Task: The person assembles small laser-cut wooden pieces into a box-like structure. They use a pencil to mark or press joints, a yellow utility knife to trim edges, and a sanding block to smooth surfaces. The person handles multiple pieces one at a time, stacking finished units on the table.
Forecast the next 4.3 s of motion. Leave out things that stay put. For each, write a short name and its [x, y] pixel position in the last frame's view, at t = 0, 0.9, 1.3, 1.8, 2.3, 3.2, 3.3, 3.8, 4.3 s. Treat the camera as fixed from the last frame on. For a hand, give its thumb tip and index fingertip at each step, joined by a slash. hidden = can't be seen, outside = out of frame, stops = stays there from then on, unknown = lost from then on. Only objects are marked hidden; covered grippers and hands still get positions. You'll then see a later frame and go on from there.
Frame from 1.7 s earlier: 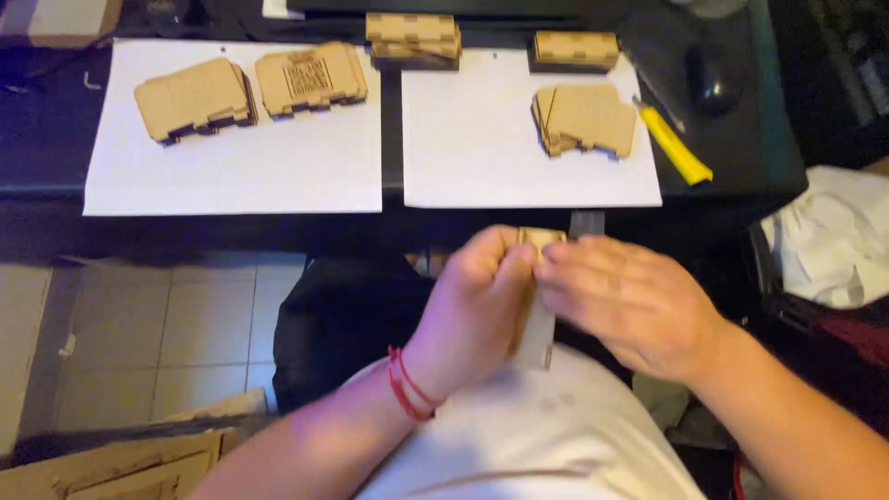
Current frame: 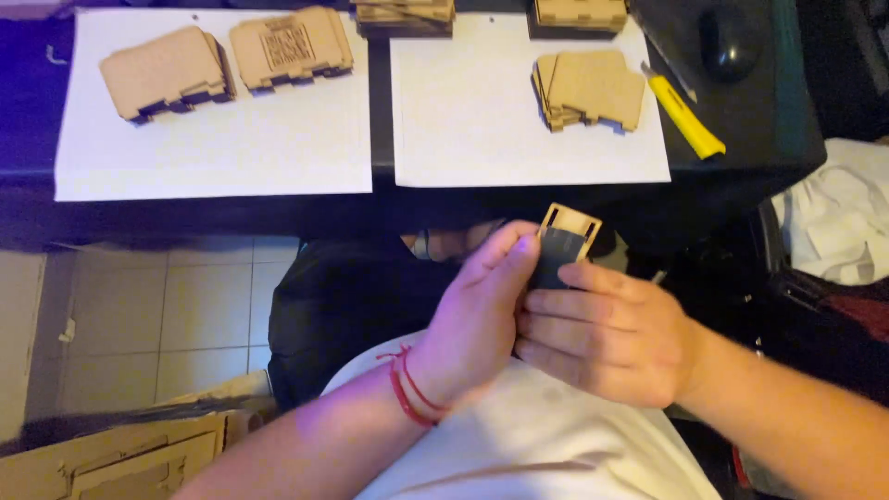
slotted wooden strip: [558, 257] [526, 236] [507, 250] [510, 237] [525, 255] [500, 251] [510, 237] [530, 257] [500, 232]
dark gray sandpaper: [556, 261] [531, 225] [545, 204] [530, 246] [582, 219] [619, 263] [610, 259] [565, 247] [542, 276]
left hand: [528, 232]/[548, 250] [409, 190]/[571, 186] [389, 187]/[568, 193] [420, 200]/[556, 190] [496, 226]/[558, 189] [475, 217]/[537, 194] [495, 230]/[531, 198] [522, 265]/[499, 277] [500, 239]/[472, 259]
right hand: [566, 354]/[524, 346] [540, 407]/[498, 274] [540, 397]/[499, 277] [545, 351]/[502, 300] [554, 307]/[534, 304] [612, 278]/[620, 278] [639, 232]/[640, 227] [569, 248]/[560, 217] [561, 275]/[554, 249]

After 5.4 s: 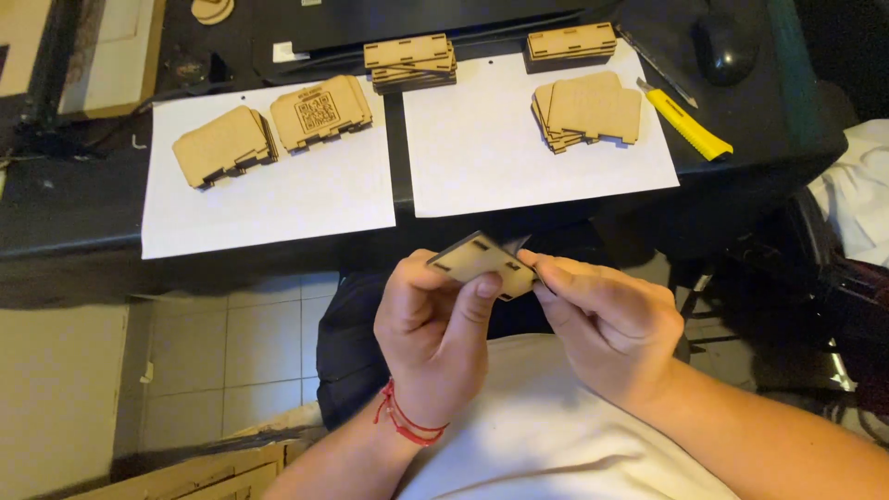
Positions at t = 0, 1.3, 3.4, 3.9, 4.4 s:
slotted wooden strip: [482, 264] [525, 209] [397, 41] stops
dark gray sandpaper: [518, 250] [528, 227] hidden hidden [605, 123]
left hand: [486, 281]/[459, 285] [515, 246]/[523, 175] unknown
right hand: [538, 287]/[541, 274] [514, 251]/[514, 248] unknown

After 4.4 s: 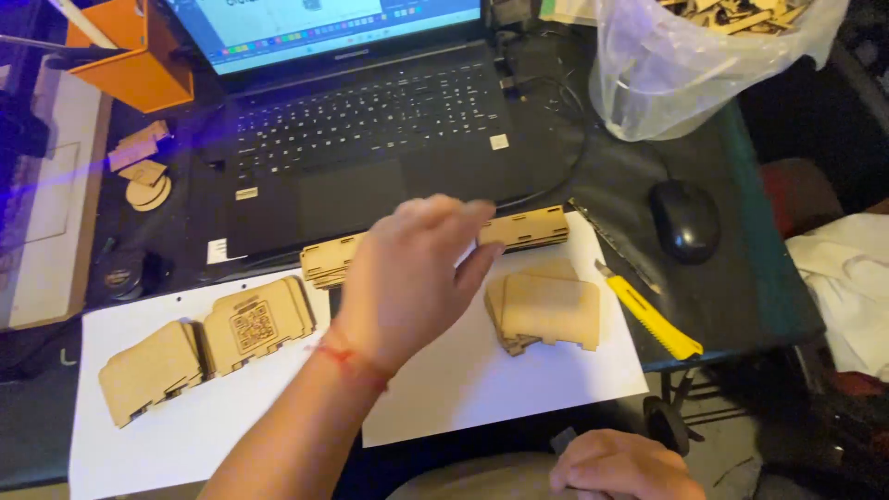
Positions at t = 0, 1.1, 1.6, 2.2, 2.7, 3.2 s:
slotted wooden strip: [524, 226] [432, 347] [432, 362] [425, 361] [430, 363] [419, 356]
dark gray sandpaper: [564, 442] hidden hidden [453, 414] stops
black pencil: [611, 246] [611, 246] [552, 384] [490, 380] [493, 380] [459, 377]
left hand: [496, 243]/[488, 214] [387, 335]/[401, 324] [390, 342]/[394, 346] [387, 347]/[392, 349] [391, 348]/[395, 348] [400, 375]/[395, 361]
right hand: [564, 487]/[566, 481] [624, 271]/[653, 278] [508, 395]/[500, 378] [448, 384]/[446, 378] [449, 380]/[446, 372] [413, 382]/[411, 374]

